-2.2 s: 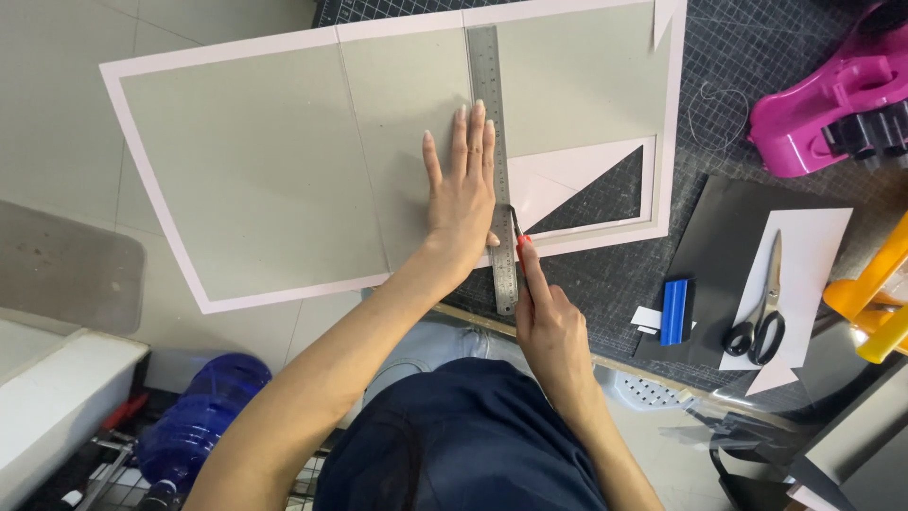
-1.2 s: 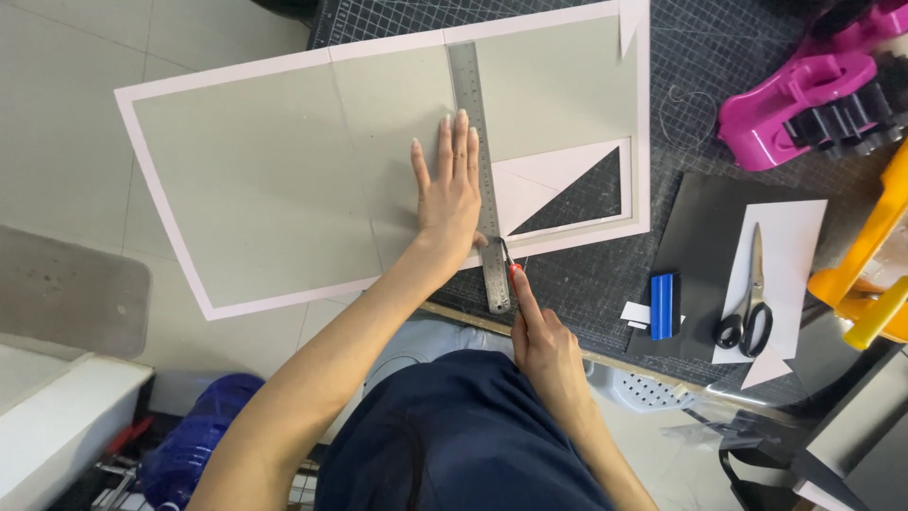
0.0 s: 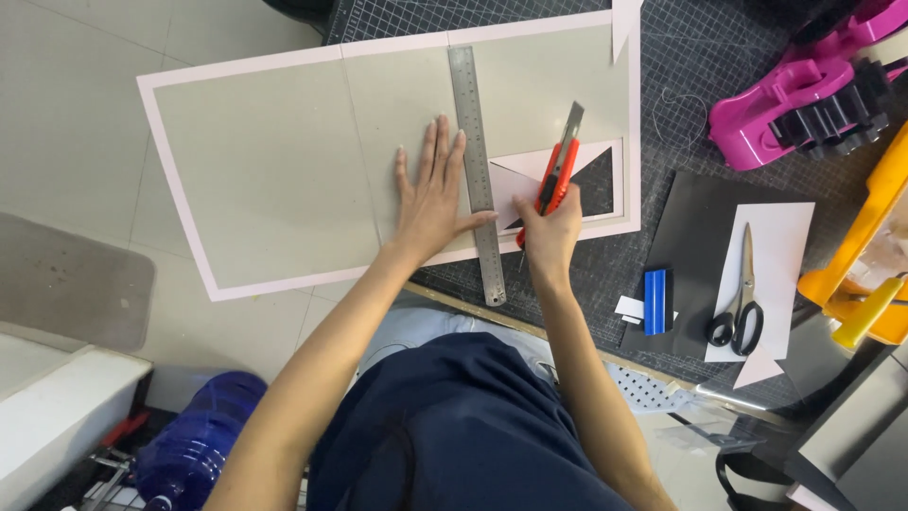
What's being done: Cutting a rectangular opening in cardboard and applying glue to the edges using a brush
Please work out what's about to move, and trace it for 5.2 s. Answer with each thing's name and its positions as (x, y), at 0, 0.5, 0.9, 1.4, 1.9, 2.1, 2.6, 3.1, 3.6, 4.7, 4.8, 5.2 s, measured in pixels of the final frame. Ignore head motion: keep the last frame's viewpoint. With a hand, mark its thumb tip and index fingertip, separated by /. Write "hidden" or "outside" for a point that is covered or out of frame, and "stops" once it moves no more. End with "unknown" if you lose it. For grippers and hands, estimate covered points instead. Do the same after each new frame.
steel ruler: (477, 175) (480, 177) (479, 179) (479, 181) (479, 181) (479, 181) (478, 183) (479, 185) (479, 186) (490, 215) (489, 209) (488, 181)
red utility knife: (556, 173) (558, 222) (546, 241) (548, 234) (548, 233) (547, 234) (546, 234) (546, 235) (549, 232) (610, 169) (637, 183) (542, 160)
wide pink paper triangle: (509, 190) (514, 200) (514, 200) (514, 200) (514, 200) (514, 200) (514, 200) (514, 200) (515, 198) (531, 188) (530, 190) (522, 186)
left hand: (498, 220)/(463, 132) (483, 217)/(514, 185) (493, 221)/(518, 198) (488, 221)/(517, 197) (486, 223)/(517, 198) (487, 222)/(517, 198) (491, 222)/(516, 194) (490, 228)/(516, 194) (489, 225)/(517, 193) (484, 211)/(482, 156) (482, 211)/(480, 156) (489, 200)/(493, 161)
right hand: (519, 201)/(546, 196) (557, 244)/(557, 207) (571, 249)/(547, 232) (576, 242)/(544, 229) (577, 240)/(545, 229) (576, 241)/(543, 229) (573, 238)/(541, 230) (575, 245)/(538, 225) (579, 242)/(540, 220) (574, 203)/(591, 186) (594, 209)/(611, 203) (516, 206)/(546, 186)

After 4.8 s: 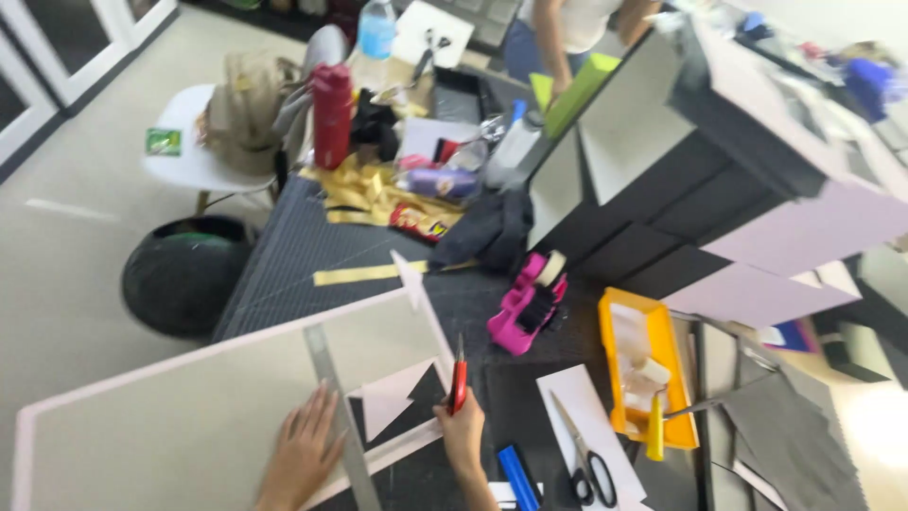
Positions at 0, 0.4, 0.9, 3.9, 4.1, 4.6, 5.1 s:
pink-edged cardboard panel with window: (241, 433) (241, 433) (241, 433) (247, 375) (250, 368) (267, 409) (267, 424)
steel ruler: (345, 426) (342, 406) (330, 409) (361, 424) (364, 408) (389, 425) (378, 452)
red utility knife: (458, 383) (392, 388) (396, 398) (414, 482) (430, 497) outside outside
wide pink paper triangle: (384, 410) (381, 411) (381, 415) (472, 401) stops
left hand: (347, 436)/(336, 392) (352, 427)/(348, 394) (355, 452)/(358, 412) (267, 475)/(260, 410) (226, 432)/(203, 349) outside/(208, 418) outside/(153, 497)
right hand: (438, 411)/(447, 402) (383, 431)/(401, 406) (393, 436)/(401, 423) (364, 474)/(382, 488) (375, 494)/(392, 506) outside outside

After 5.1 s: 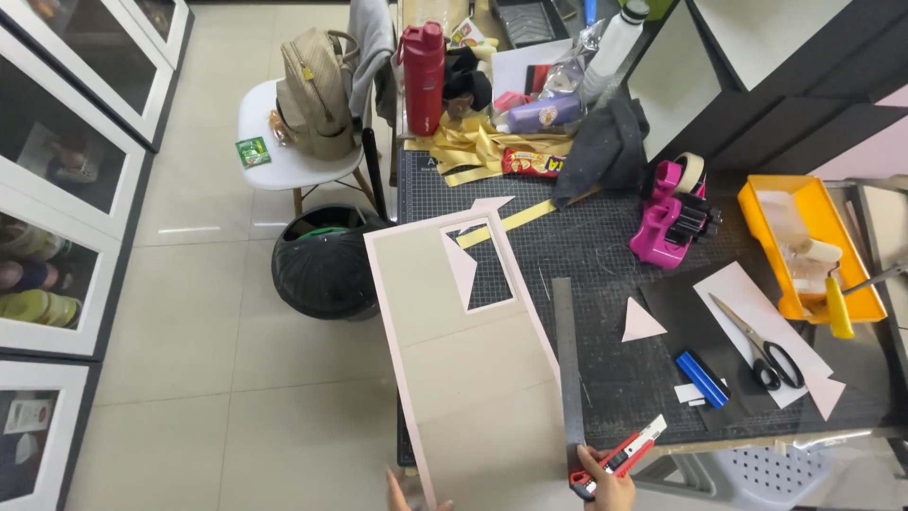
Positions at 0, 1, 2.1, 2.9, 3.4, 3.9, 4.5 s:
pink-edged cardboard panel with window: (472, 376) (501, 401) stops
steel ruler: (570, 380) (502, 353) (489, 342) (490, 341) (491, 342) (493, 342) (500, 343)
red utility knife: (621, 454) (568, 422) (529, 397) (524, 399) stops
left hand: (460, 490)/(397, 445) (481, 499)/outside (492, 362)/(480, 291) (492, 364)/(479, 291) (491, 364)/(480, 292) (493, 365)/(482, 295) (499, 367)/(491, 295)
right hand: (580, 443)/(596, 454) (528, 422)/(536, 421) (529, 416)/(530, 384) (525, 424)/(524, 389) (526, 424)/(527, 390) (523, 422)/(523, 395) (524, 432)/(525, 393)

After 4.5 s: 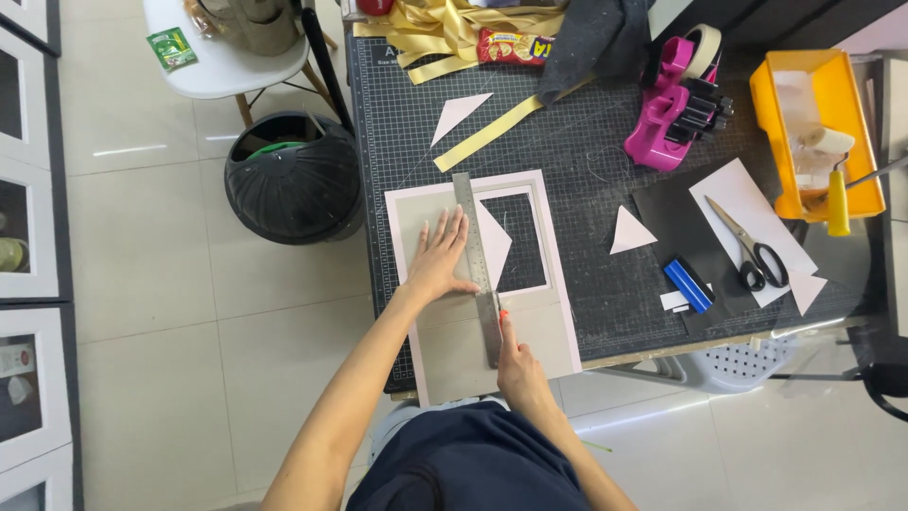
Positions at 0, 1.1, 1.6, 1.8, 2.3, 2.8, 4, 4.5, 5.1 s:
red utility knife: (504, 324) (506, 325) (507, 326) (508, 326) (508, 327) (508, 326) (491, 226) (488, 238) (502, 313)
left hand: (480, 294)/(468, 218) (487, 292)/(473, 213) (487, 293)/(472, 214) (485, 293)/(472, 214) (487, 293)/(471, 215) (486, 294)/(471, 215) (483, 273)/(473, 219) (479, 257)/(472, 219) (473, 290)/(470, 222)
right hand: (507, 356)/(507, 319) (512, 360)/(502, 316) (514, 359)/(503, 315) (514, 358)/(503, 316) (514, 359)/(504, 315) (513, 359)/(504, 315) (488, 249)/(488, 218) (494, 262)/(487, 232) (506, 340)/(500, 308)

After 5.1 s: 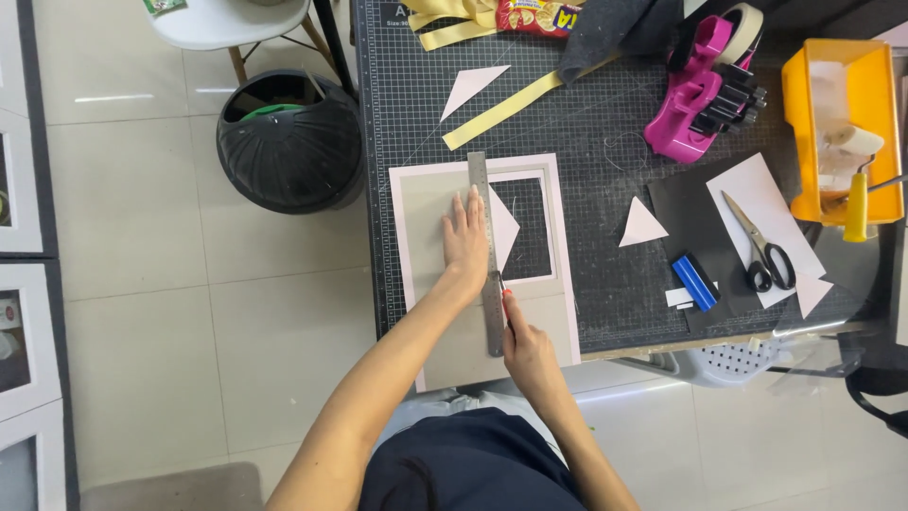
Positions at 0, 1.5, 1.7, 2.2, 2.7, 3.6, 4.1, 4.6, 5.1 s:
pink-edged cardboard panel with window: (478, 321) (478, 321) (478, 321) (478, 321) (476, 310) (490, 296) (523, 299) (577, 269) (580, 223)
steel ruler: (488, 254) (476, 265) (476, 265) (476, 265) (500, 258) (575, 253) (763, 237) (786, 227) (786, 227)
red utility knife: (506, 302) (550, 199) (563, 205) (650, 324) (558, 290) (649, 303) (760, 288) (732, 257) (732, 257)
narrow pink paper triangle: (505, 227) (506, 223) (518, 228) (726, 288) stops
left hand: (477, 274)/(477, 204) (482, 293)/(461, 211) (482, 292)/(461, 211) (481, 286)/(452, 225) (453, 326)/(427, 287) (433, 275)/(424, 271) (458, 310)/(450, 304) (492, 351)/(470, 347) (501, 310)/(492, 336)
right hand: (509, 330)/(505, 296) (519, 222)/(540, 209) (534, 227)/(556, 213) (613, 326)/(636, 327) (527, 323)/(561, 312) (611, 315)/(633, 317) (727, 288)/(749, 298) (736, 254)/(689, 250) (724, 284)/(710, 268)

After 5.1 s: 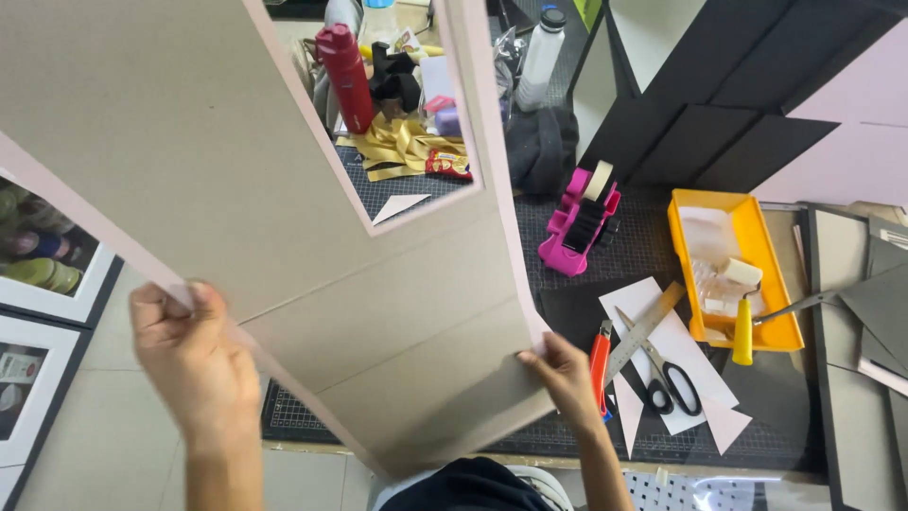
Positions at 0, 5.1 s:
pink-edged cardboard panel with window: (348, 263) (409, 355)
left hand: (213, 285)/(184, 290) (259, 307)/(255, 297)
right hand: (523, 354)/(522, 343) (721, 506)/(715, 500)

